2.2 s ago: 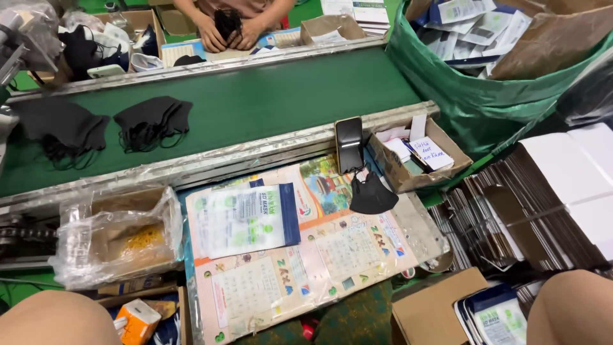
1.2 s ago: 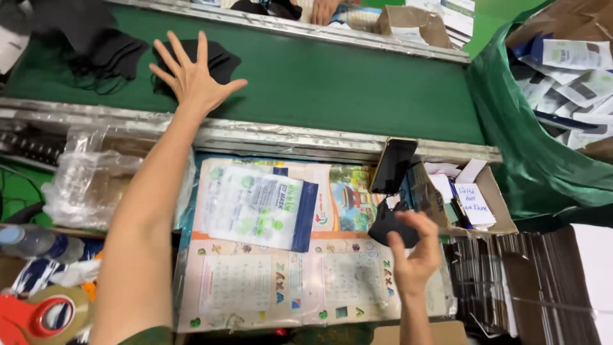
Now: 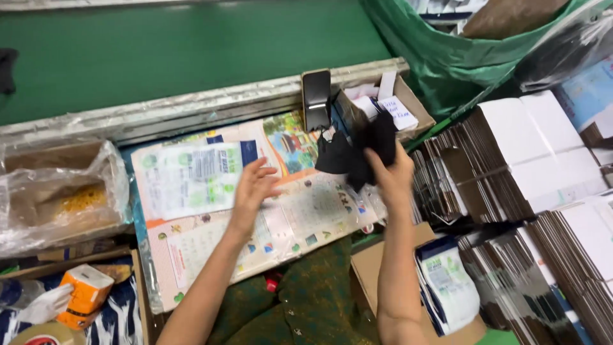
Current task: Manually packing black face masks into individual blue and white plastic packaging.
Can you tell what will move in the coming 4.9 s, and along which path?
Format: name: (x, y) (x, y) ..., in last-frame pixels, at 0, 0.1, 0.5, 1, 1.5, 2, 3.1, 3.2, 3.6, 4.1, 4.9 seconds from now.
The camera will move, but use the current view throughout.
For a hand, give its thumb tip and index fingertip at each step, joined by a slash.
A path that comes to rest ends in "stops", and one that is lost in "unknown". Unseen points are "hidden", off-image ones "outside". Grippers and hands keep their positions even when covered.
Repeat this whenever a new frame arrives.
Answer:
stack of black face masks: (374, 146) (372, 139) (298, 175) (308, 190) (319, 184) (308, 176) (278, 187) (279, 186) hidden hidden hidden
blue and white plastic pouch: (201, 178) (201, 178) (201, 178) (201, 178) (201, 178) (214, 186) (245, 199) (255, 199) (277, 202) (278, 199) (290, 190)
left hand: (267, 179)/(262, 157) (294, 189)/(285, 160) (301, 194)/(297, 182) (314, 216)/(301, 187) (268, 169)/(267, 162) (261, 180)/(257, 176) (277, 173)/(269, 140) (284, 171)/(272, 143) (309, 198)/(300, 142) (304, 176)/(302, 162) (292, 156)/(291, 157)
right hand: (373, 159)/(383, 140) (364, 151)/(375, 137) (328, 189)/(361, 147) (312, 216)/(316, 186) (315, 203)/(320, 183) (310, 187)/(317, 166) (293, 182)/(295, 166) (299, 184)/(294, 167) (308, 183)/(309, 172) (320, 174)/(313, 166) (322, 167)/(327, 170)

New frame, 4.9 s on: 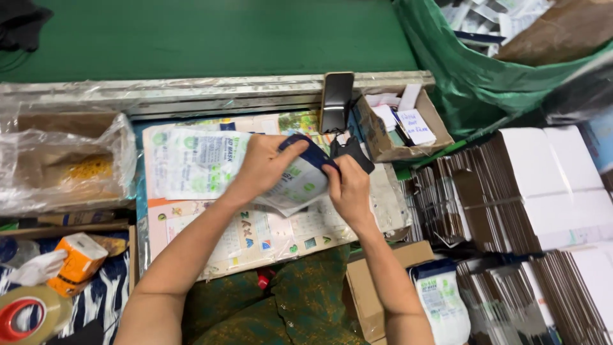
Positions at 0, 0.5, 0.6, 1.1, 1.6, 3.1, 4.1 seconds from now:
stack of black face masks: hidden hidden hidden hidden (114, 36) (317, 160) (301, 183)
blue and white plastic pouch: hidden (270, 174) (267, 174) (208, 164) (202, 153) stops
left hand: (303, 146)/(302, 148) (305, 209)/(305, 170) (301, 210)/(297, 173) (249, 189)/(237, 158) (183, 56)/(133, 4) (302, 194)/(298, 159) (311, 216)/(284, 156)
right hand: (330, 164)/(334, 167) (437, 84)/(427, 76) (388, 114)/(381, 111) (309, 169)/(303, 165) (297, 177)/(295, 171) (335, 161)/(345, 146) (300, 206)/(305, 183)

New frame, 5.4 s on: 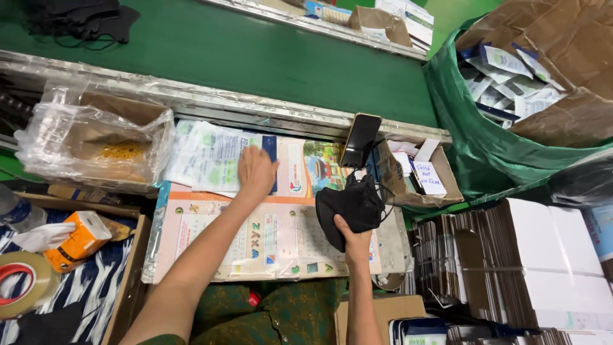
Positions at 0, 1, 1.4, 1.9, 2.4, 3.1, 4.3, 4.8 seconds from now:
stack of black face masks: (349, 211) (329, 196) hidden hidden hidden hidden hidden hidden
blue and white plastic pouch: (230, 161) (296, 161) (325, 217) (326, 210) (337, 211) (316, 195) hidden hidden
left hand: (278, 162)/(268, 155) (313, 190)/(318, 145) (337, 203)/(339, 163) (336, 220)/(337, 202) (347, 209)/(343, 204) (323, 171)/(320, 149) (283, 212)/(293, 209) (309, 238)/(311, 232)
right hand: (335, 218)/(346, 204) (326, 201)/(337, 187) (340, 216)/(345, 213) (340, 226)/(337, 218) (354, 213)/(358, 209) (362, 191)/(363, 196) (276, 292)/(254, 276) unknown

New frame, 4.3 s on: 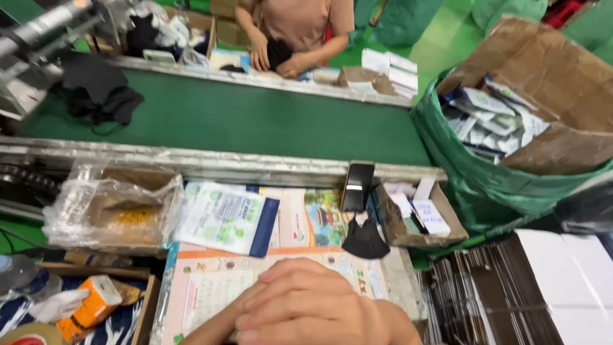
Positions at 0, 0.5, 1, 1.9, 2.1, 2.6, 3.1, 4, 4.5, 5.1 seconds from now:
stack of black face masks: (103, 96) (103, 96) (103, 96) (187, 110) (196, 115) (317, 227) (364, 255) (362, 300) (342, 322) (309, 244)
left hand: (286, 267)/(296, 263) (316, 292)/(318, 285) (307, 260)/(310, 254) (207, 131)/(189, 101) (201, 131)/(200, 114) (314, 242)/(312, 228) (290, 244)/(294, 228) (278, 243)/(306, 252) (272, 242)/(296, 247) (312, 258)/(305, 245)

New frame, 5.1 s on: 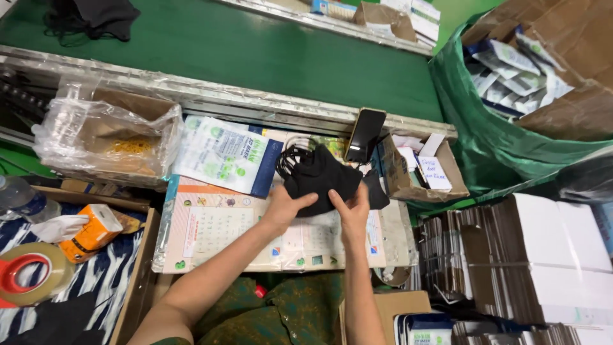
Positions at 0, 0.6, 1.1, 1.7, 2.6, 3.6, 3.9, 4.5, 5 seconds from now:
stack of black face masks: (321, 177) (313, 201) (326, 219) (340, 192) (315, 174) hidden hidden hidden hidden
stack of black face masks: (96, 17) (96, 17) (96, 17) (96, 17) (96, 17) (96, 17) (96, 17) (198, 59) (257, 83)
blue and white plastic pouch: (230, 157) (230, 157) (230, 157) (227, 152) (290, 151) (327, 199) (339, 195) hidden hidden
left hand: (315, 196)/(308, 184) (312, 225)/(307, 187) (313, 239)/(314, 228) (267, 160)/(263, 156) (318, 173)/(317, 141) (336, 194)/(335, 185) (348, 192)/(340, 188) unknown
right hand: (337, 190)/(348, 177) (312, 221)/(319, 200) (311, 234)/(323, 204) (326, 200)/(338, 184) (325, 188)/(326, 168) (351, 198)/(355, 187) (358, 192)/(364, 193) (509, 149)/(503, 142) (363, 136)/(370, 112)

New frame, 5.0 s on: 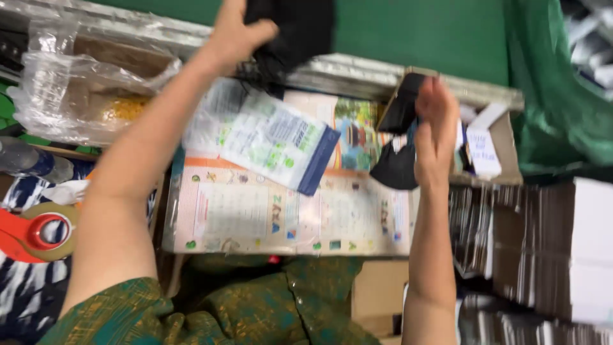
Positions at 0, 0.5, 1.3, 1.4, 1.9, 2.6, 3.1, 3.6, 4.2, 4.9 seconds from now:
stack of black face masks: (292, 31) (462, 297) (376, 209) (372, 214) (370, 208) (369, 208) (394, 194) (385, 176) hidden hidden
blue and white plastic pouch: (280, 142) (280, 142) (280, 142) (280, 142) (280, 142) (280, 142) (280, 139) (291, 146) (368, 204) (383, 224)
left hand: (275, 26)/(271, 21) (293, 136)/(311, 108) (348, 211)/(354, 180) (353, 225)/(360, 176) (360, 224)/(355, 160) (354, 185)/(362, 159) (315, 153)/(313, 150) (341, 145)/(340, 144) (373, 185)/(381, 149) (382, 206)/(386, 191)
right hand: (427, 120)/(441, 85) (441, 213)/(447, 168) (367, 217)/(416, 188) (350, 221)/(373, 197) (349, 212)/(358, 198) (347, 211)/(355, 199) (366, 194)/(379, 175) (360, 168)/(367, 158) (381, 198)/(383, 189) (397, 214)/(419, 193)

